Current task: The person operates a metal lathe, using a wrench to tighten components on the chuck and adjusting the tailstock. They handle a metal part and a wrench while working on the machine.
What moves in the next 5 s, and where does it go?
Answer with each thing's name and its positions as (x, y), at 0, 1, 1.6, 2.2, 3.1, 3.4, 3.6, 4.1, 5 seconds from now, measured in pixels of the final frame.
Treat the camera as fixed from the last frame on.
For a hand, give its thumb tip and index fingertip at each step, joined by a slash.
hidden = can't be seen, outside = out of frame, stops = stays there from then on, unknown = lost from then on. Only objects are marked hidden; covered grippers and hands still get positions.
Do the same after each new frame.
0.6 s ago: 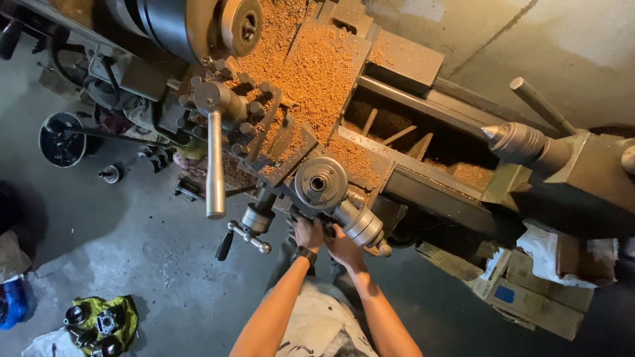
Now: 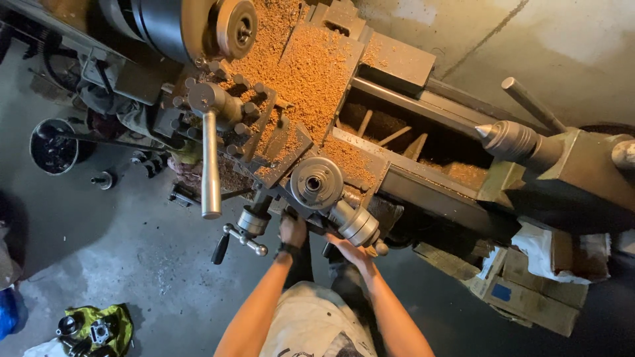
left hand: (301, 214)/(297, 219) (298, 216)/(298, 214) (275, 243)/(235, 230) (296, 241)/(291, 218) (324, 232)/(322, 224) (316, 233)/(319, 222) (307, 231)/(310, 216) (326, 236)/(322, 228) (317, 236)/(313, 227)
right hand: (329, 233)/(331, 225) (332, 245)/(340, 232) (327, 221)/(330, 226) (335, 224)/(335, 215) (342, 223)/(341, 217) (341, 225)/(339, 221) (343, 227)/(340, 225) (335, 228)/(334, 229) (338, 235)/(337, 232)

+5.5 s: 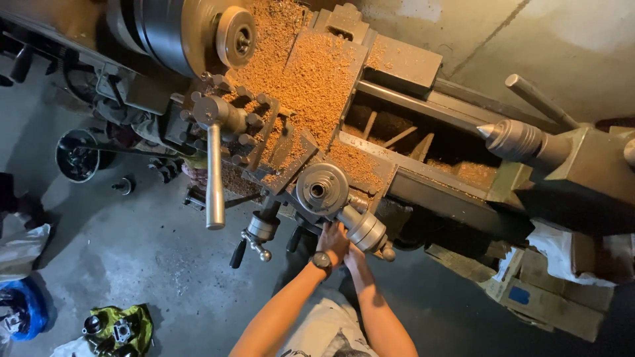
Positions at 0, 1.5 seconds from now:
left hand: (346, 244)/(347, 231) (327, 227)/(300, 223)
right hand: (353, 235)/(346, 228) (329, 241)/(332, 235)

